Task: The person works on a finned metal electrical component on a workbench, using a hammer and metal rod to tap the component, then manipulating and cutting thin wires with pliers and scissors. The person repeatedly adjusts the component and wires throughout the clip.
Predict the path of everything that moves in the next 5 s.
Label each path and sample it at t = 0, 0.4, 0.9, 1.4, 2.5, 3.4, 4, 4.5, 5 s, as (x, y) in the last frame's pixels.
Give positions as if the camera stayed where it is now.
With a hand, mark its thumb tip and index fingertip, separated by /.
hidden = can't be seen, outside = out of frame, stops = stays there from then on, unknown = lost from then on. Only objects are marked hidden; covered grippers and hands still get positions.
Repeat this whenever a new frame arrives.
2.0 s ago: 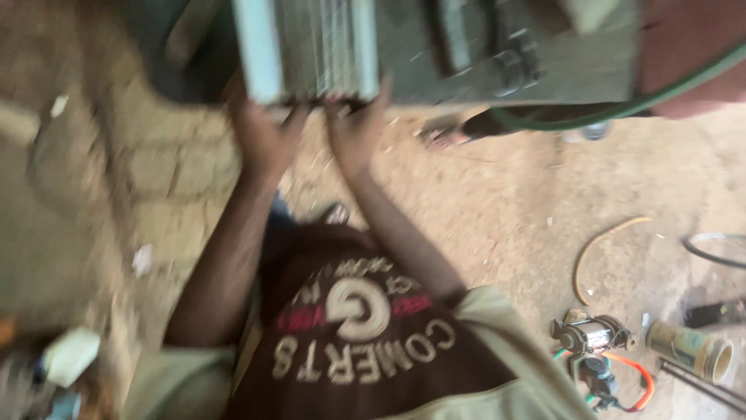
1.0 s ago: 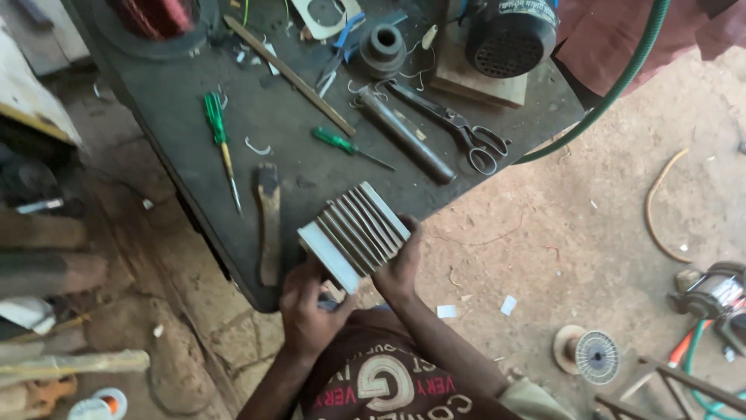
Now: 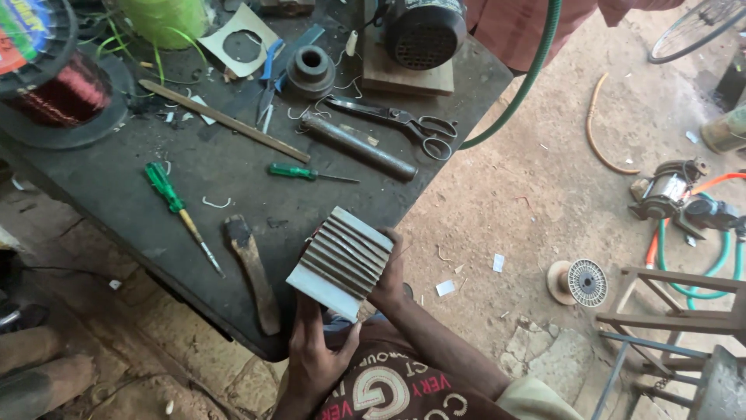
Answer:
finned metal motor housing: (342, 264) (339, 264) (317, 254) (302, 275) (299, 287) (291, 294) (345, 280) stops
left hand: (357, 326)/(310, 284) (363, 322)/(309, 282) (356, 299)/(321, 279) (322, 279)/(275, 277) (306, 281)/(267, 289) (310, 303)/(266, 308) (317, 263)/(310, 258) (325, 273)/(304, 256) (326, 266)/(315, 264)
right hand: (342, 266)/(379, 228) (339, 270)/(374, 231) (342, 256)/(368, 207) (339, 263)/(336, 218) (319, 265)/(322, 233) (334, 274)/(335, 223) (345, 271)/(344, 262) (343, 260)/(342, 254) (341, 246)/(351, 222)

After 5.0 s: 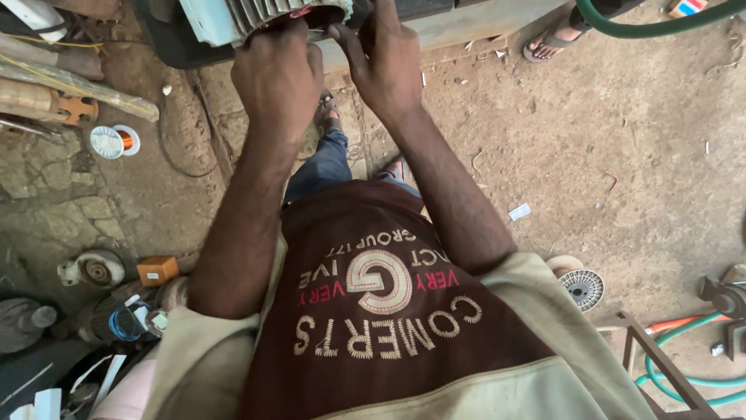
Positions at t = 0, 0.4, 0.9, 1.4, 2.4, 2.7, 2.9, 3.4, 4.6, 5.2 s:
thin white binding string: hidden (320, 28) (341, 8) (335, 20) (323, 44) (328, 52) (324, 65) (333, 52) (346, 55) (338, 56)
left hand: (308, 45)/(298, 33) (314, 57)/(312, 35) (296, 19)/(304, 15) outside/(284, 15) (298, 42)/(310, 34) (304, 75)/(303, 50) (335, 120)/(349, 99) (308, 54)/(308, 21) (320, 28)/(310, 21) (305, 40)/(300, 31)
right hand: (335, 26)/(365, 3) (343, 43)/(362, 18) (370, 23)/(361, 25) (341, 44)/(349, 67) (348, 65)/(338, 48) (356, 124)/(350, 115) (359, 110)/(368, 120) (353, 75)/(360, 86) (357, 75)/(365, 89) (378, 109)/(386, 128)

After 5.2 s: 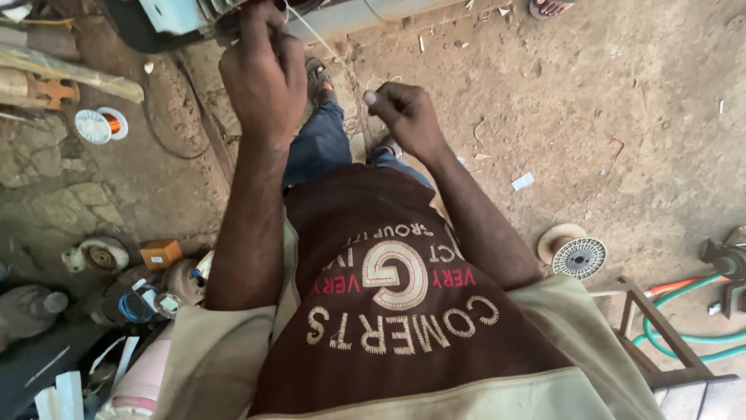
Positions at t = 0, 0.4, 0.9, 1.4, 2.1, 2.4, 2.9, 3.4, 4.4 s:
large metal scissors: hidden hidden hidden hidden hidden hidden outside (312, 114) (248, 151)
thin white binding string: (321, 41) (333, 47) (411, 73) (308, 36) (308, 46) hidden hidden hidden (230, 42)
left hand: (281, 27)/(275, 17) (279, 22)/(275, 9) (279, 24)/(279, 9) (257, 6)/(263, 13) (255, 41)/(282, 51) (304, 72)/(299, 74) (309, 85)/(281, 76) (237, 47)/(198, 37) (234, 54)/(229, 56)
right hand: (368, 96)/(377, 115) (367, 93)/(375, 111) (420, 62)/(387, 97) (329, 61)/(337, 75) (355, 137)/(340, 121) (468, 69)/(467, 45) outside (451, 157)/(455, 122) (368, 129)/(396, 150)

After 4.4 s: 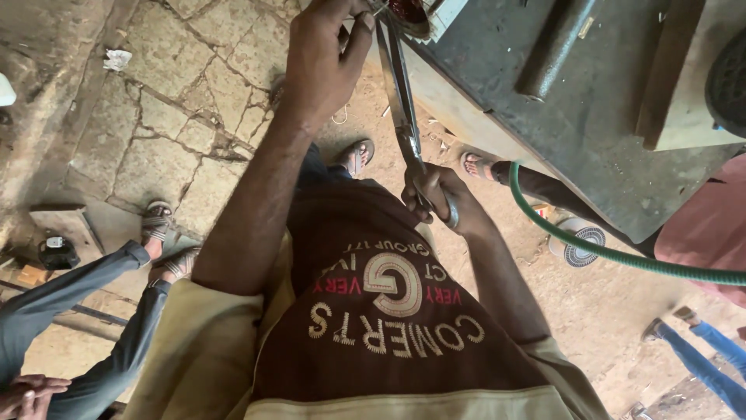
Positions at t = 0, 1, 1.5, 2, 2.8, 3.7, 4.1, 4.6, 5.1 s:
finned metal motor housing: (424, 16) (424, 16) (424, 16) (424, 16) (424, 16) outside outside outside outside
large metal scissors: (407, 131) (412, 104) (409, 112) (453, 199) (668, 119) stops
thin white binding string: (378, 10) (369, 20) (362, 20) hidden hidden hidden hidden hidden hidden
left hand: (368, 19)/(366, 17) (363, 25)/(364, 24) (351, 25)/(357, 26) (294, 89)/(299, 86) (388, 140)/(394, 142) outside outside outside (477, 8)/outside
right hand: (432, 172)/(413, 196) (430, 153)/(419, 167) (414, 148)/(419, 172) (441, 233)/(448, 223) (400, 194)/(395, 172) (443, 197)/(426, 199) (436, 217)/(416, 215) (502, 175)/(476, 173) outside

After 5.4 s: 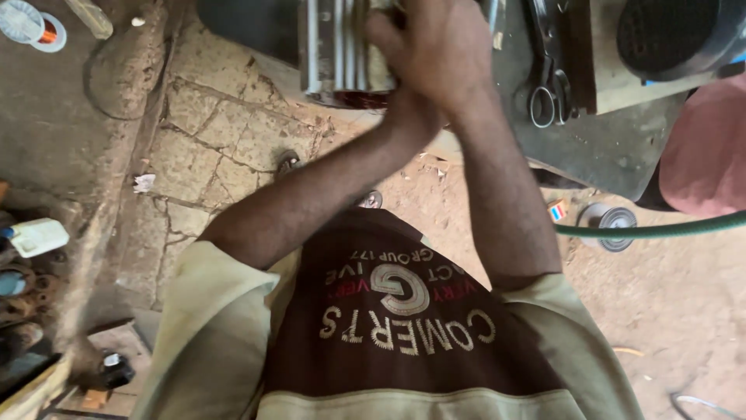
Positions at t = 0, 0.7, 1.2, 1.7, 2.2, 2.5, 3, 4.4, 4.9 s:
finned metal motor housing: (352, 49) (422, 64) (478, 110) stops
thin white binding string: hidden hidden hidden hidden (437, 146) (447, 154) hidden hidden (459, 145)
left hand: (462, 111)/(463, 93) (364, 60)/(359, 27) (370, 54)/(373, 17) (449, 189)/(471, 147) (428, 152)/(423, 150) (432, 150)/(439, 151) (397, 177)/(395, 146) (429, 195)/(454, 149) (434, 180)/(437, 185)
right hand: (375, 10)/outside (497, 32)/(499, 57) (556, 95)/(534, 105) (479, 189)/(468, 193) (451, 165)/(456, 154) (461, 167)/(463, 154) (459, 165)/(468, 160) (471, 138)/(475, 139) (457, 137)/(482, 126)

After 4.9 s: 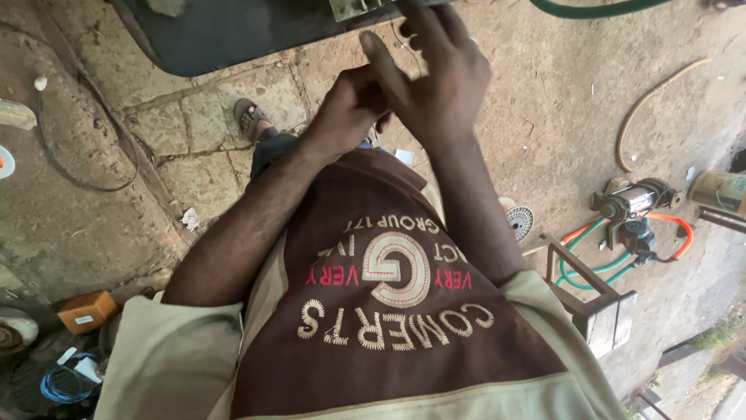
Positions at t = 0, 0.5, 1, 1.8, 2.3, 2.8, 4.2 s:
thin white binding string: (399, 37) (353, 65) (356, 59) (371, 34) (363, 37) (357, 36) (390, 20)
left hand: (398, 93)/(404, 96) (356, 78)/(373, 94) (335, 61)/(364, 79) (344, 64)/(362, 55) (358, 69)/(362, 46) (365, 75)/(361, 42) (387, 64)/(387, 20)
right hand: (381, 40)/(407, 2) (401, 51)/outside (394, 68)/outside (384, 63)/outside (375, 61)/outside (383, 57)/outside (421, 83)/(426, 78)

